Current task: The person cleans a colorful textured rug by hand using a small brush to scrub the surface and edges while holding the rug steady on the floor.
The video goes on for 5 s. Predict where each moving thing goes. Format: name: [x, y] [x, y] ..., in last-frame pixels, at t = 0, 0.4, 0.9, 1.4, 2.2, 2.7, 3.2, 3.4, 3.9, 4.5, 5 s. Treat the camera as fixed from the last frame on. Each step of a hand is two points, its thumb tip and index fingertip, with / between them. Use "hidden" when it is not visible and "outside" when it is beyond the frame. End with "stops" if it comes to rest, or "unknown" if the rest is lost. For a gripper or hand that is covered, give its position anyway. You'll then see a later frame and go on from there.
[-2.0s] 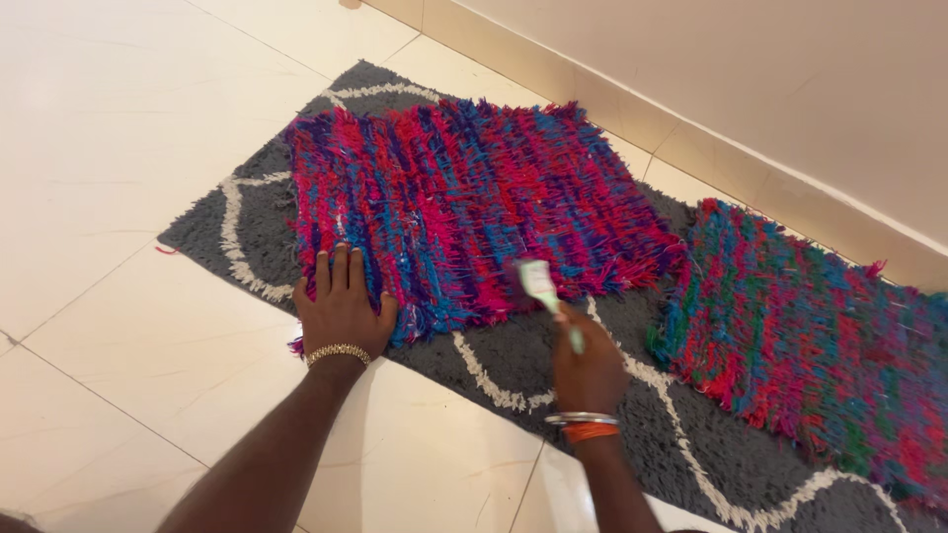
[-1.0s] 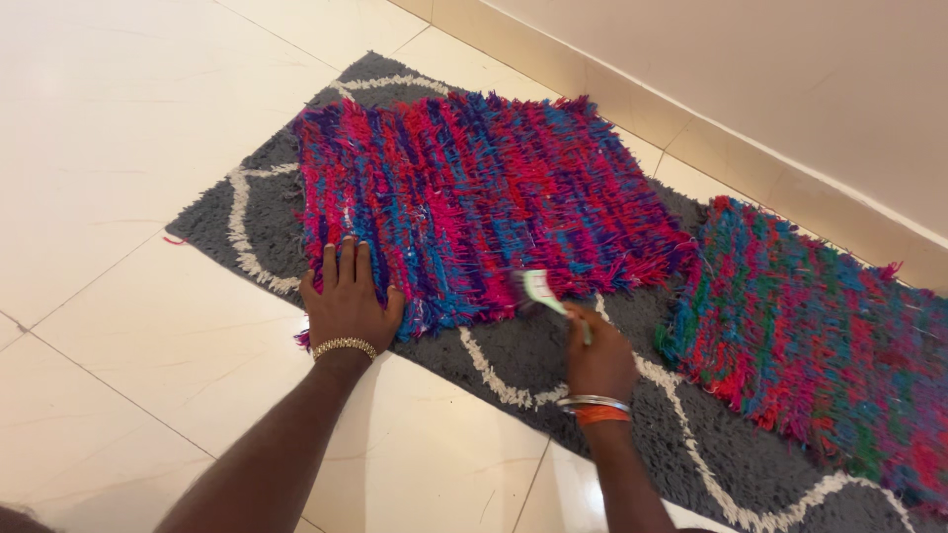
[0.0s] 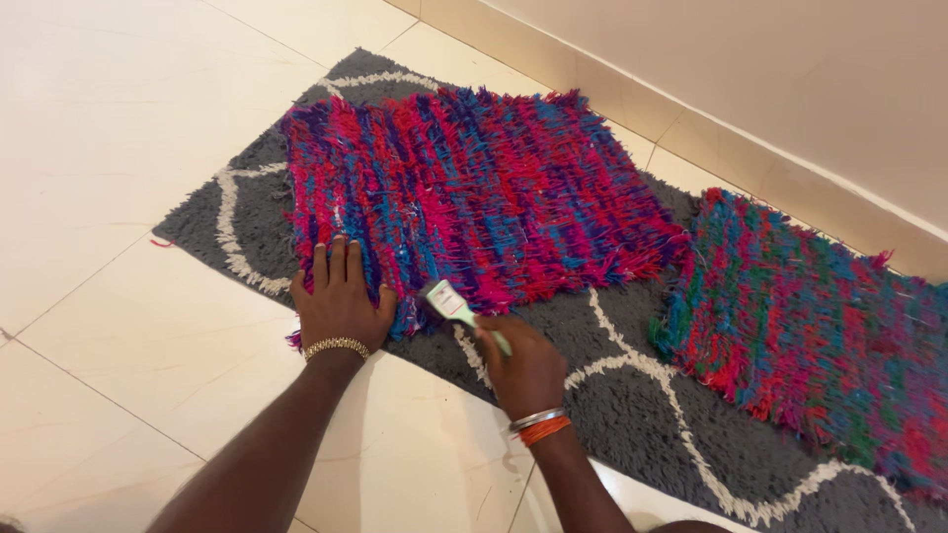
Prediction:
small pale green scrub brush: [459, 309] [624, 281] [573, 277] [452, 305] [498, 294] [605, 266] [571, 289] [513, 287] [566, 283] [527, 287] [495, 300]
right hand: [490, 328]/[493, 318] [621, 306]/[628, 294] [595, 298]/[598, 290] [483, 324]/[490, 314] [530, 310]/[529, 302] [614, 301]/[621, 282] [582, 312]/[583, 300] [534, 320]/[536, 298] [570, 318]/[571, 294] [539, 314]/[538, 296] [517, 320]/[514, 305]

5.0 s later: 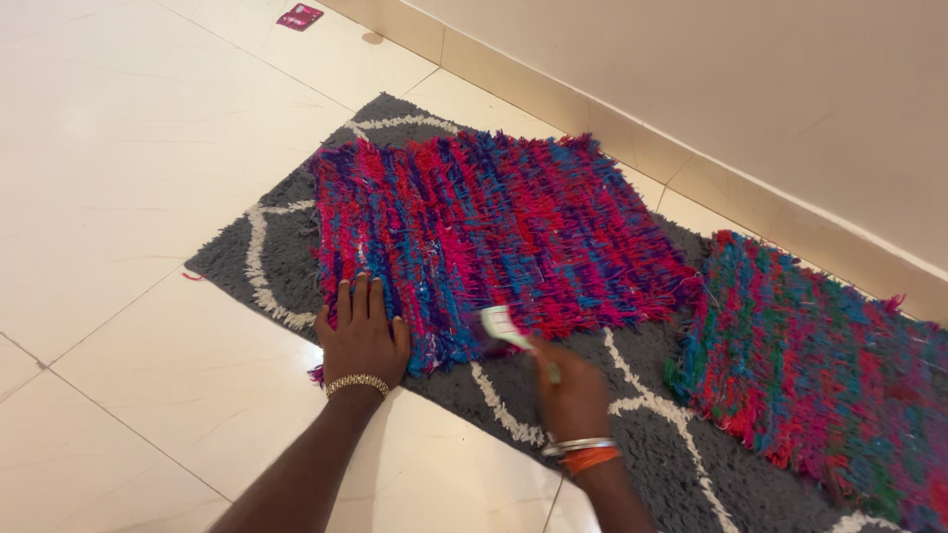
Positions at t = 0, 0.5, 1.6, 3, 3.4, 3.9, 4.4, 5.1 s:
small pale green scrub brush: [511, 333] [471, 341] [438, 332] [529, 337] [451, 358] [515, 312] [541, 315] [505, 305]
right hand: [532, 353]/[530, 338] [499, 363]/[498, 349] [470, 351]/[467, 334] [551, 347]/[549, 334] [482, 372]/[484, 362] [532, 346]/[535, 331] [549, 341]/[550, 329] [520, 338]/[522, 324]

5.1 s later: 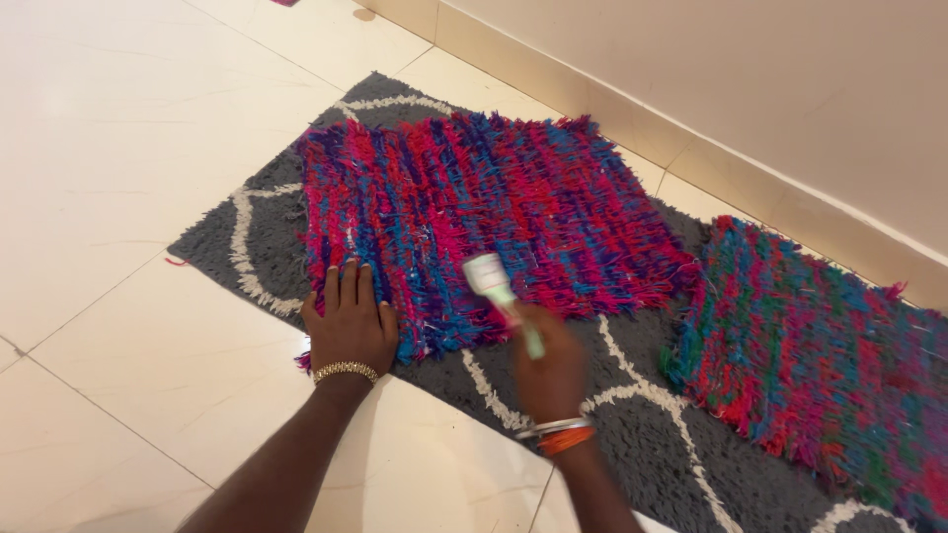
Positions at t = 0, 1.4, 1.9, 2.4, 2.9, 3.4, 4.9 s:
small pale green scrub brush: [498, 292] [428, 308] [513, 271] [569, 268] [534, 278] [422, 311] [512, 267]
pink, purple and blue shaggy rug: [478, 231] [465, 258] [469, 253] stops
left hand: [382, 305]/[361, 267] [365, 310]/[331, 264] [366, 307]/[346, 263] stops
right hand: [513, 326]/[515, 311] [457, 337]/[455, 319] [521, 295]/[521, 283] [568, 287]/[571, 277] [552, 296]/[553, 288] [459, 325]/[461, 313] [533, 298]/[511, 306]

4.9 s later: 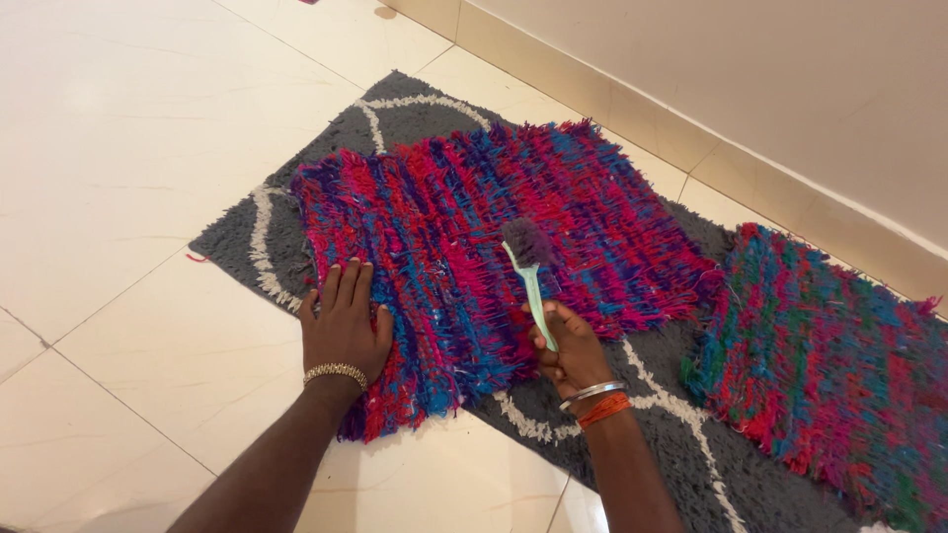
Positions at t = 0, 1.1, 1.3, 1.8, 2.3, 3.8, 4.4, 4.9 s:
small pale green scrub brush: [529, 272] [511, 276] [421, 309] [492, 278] [513, 260] [432, 299] [431, 287] [526, 251]
pink, purple and blue shaggy rug: [484, 255] [485, 257] [483, 255] [485, 256] [485, 254] [485, 257] [492, 279] [488, 264]
left hand: [382, 309]/[363, 265] [383, 310]/[365, 265] [383, 309]/[365, 265] [383, 311]/[365, 267] [384, 312]/[364, 267] [383, 310]/[364, 265] [389, 297]/[371, 268] [384, 282]/[371, 231]
right hand: [548, 304]/[526, 311] [524, 310]/[525, 289] [462, 331]/[455, 313] [502, 319]/[508, 286] [531, 285]/[534, 270] [474, 307]/[470, 292] [461, 314]/[456, 294] [534, 280]/[536, 264]

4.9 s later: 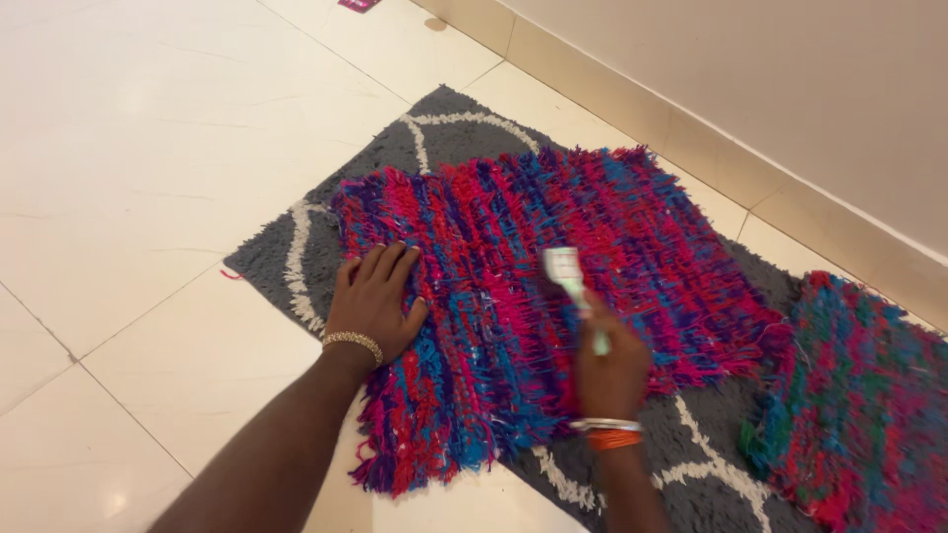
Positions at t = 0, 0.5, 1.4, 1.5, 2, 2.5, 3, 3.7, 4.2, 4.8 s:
small pale green scrub brush: [572, 284] [594, 282] [475, 293] [539, 270] [493, 265] [451, 269] [527, 243] [456, 265] [469, 248] [462, 236]
left hand: [420, 304]/[411, 249] [416, 302]/[406, 248] [413, 301]/[402, 248] [414, 301]/[403, 248] [416, 302]/[399, 246] [419, 305]/[401, 257] [415, 295]/[399, 246] [421, 296]/[405, 233] [420, 292]/[406, 232] [417, 287]/[392, 225]
right hand: [579, 316]/[581, 298] [598, 310]/[599, 292] [513, 313]/[508, 301] [564, 287]/[562, 276] [531, 284]/[530, 270] [483, 289]/[478, 270] [555, 264]/[562, 234] [474, 279]/[473, 270] [495, 261]/[491, 251] [489, 251]/[485, 235]

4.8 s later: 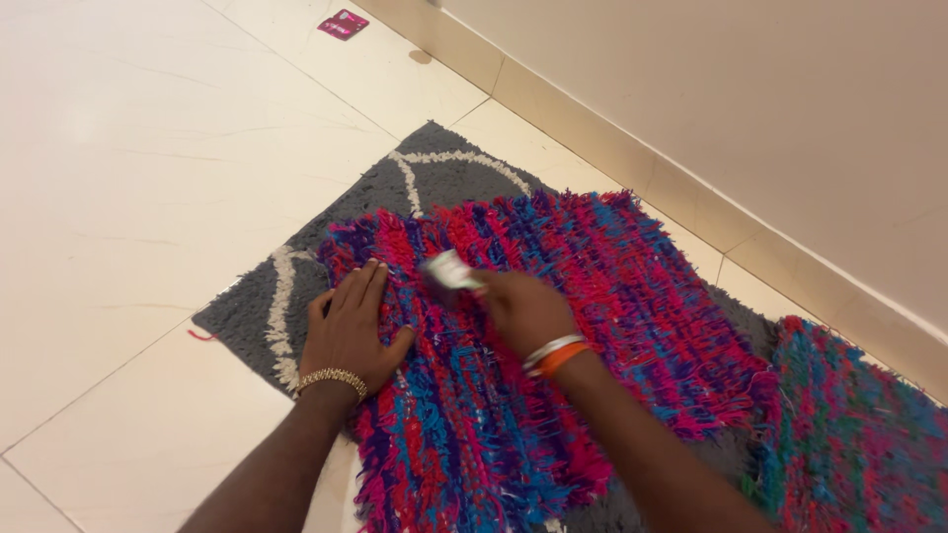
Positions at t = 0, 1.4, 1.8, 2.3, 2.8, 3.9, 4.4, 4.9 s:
small pale green scrub brush: [456, 275] [526, 214] [513, 260] [591, 395] [583, 394] [610, 375] [604, 388] [669, 379]
left hand: [409, 331]/[381, 264] [407, 325]/[377, 263] [402, 320]/[375, 260] [524, 369]/[510, 360] [554, 379]/[550, 379] [595, 381]/[585, 374] [556, 350]/[561, 359] [555, 369]/[555, 374]
right hand: [486, 292]/[480, 274] [529, 223]/[522, 218] [536, 280]/[525, 270] [619, 407]/[594, 384] [610, 423]/[602, 396] [627, 414]/[616, 389] [635, 420]/[622, 396] [680, 410]/[670, 388]

